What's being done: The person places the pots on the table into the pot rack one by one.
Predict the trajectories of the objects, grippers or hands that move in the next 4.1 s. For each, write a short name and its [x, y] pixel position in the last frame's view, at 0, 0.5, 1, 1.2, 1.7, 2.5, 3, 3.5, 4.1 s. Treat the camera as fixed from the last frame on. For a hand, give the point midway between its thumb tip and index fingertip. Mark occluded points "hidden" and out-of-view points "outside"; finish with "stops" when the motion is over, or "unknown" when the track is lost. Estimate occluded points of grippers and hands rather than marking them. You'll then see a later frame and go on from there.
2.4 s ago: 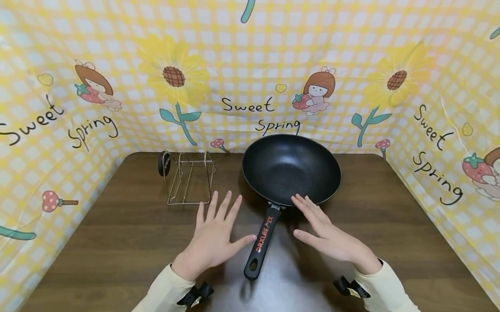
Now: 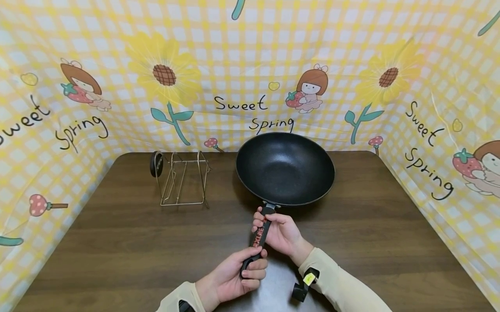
black wok with long handle: [284, 172] [283, 172] [285, 172] [287, 166] [287, 151] [297, 124] [296, 112] [302, 107] [286, 106]
left hand: [253, 249] [253, 252] [252, 255] [251, 257] [250, 254] [230, 250] [223, 250] [228, 240] [229, 249]
right hand: [254, 211] [255, 213] [255, 214] [255, 213] [253, 207] [249, 197] [247, 195] [245, 193] [231, 198]

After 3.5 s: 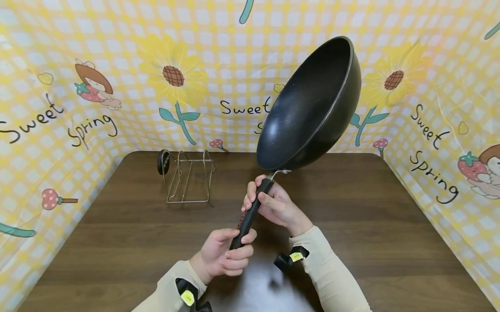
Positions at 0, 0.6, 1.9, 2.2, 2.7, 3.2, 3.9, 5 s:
black wok with long handle: [307, 108] [291, 107] [217, 105] [200, 102] [175, 101] [165, 106] [161, 110] [181, 122]
left hand: [233, 236] [234, 246] [194, 255] [187, 253] [182, 250] [177, 250] [170, 248] [177, 250]
right hand: [251, 191] [236, 196] [189, 204] [179, 205] [167, 202] [162, 199] [156, 199] [167, 203]

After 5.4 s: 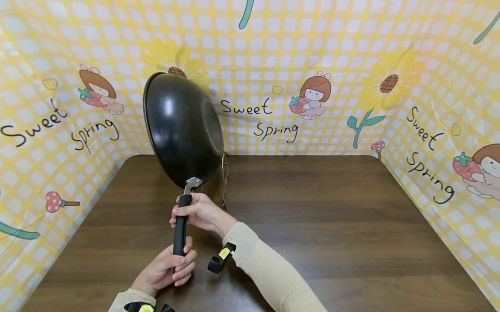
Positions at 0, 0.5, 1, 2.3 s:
black wok with long handle: [184, 133] [187, 139] [185, 144] [184, 153]
left hand: [180, 253] [180, 257] [183, 262] [191, 266]
right hand: [170, 207] [172, 211] [173, 216] [177, 226]

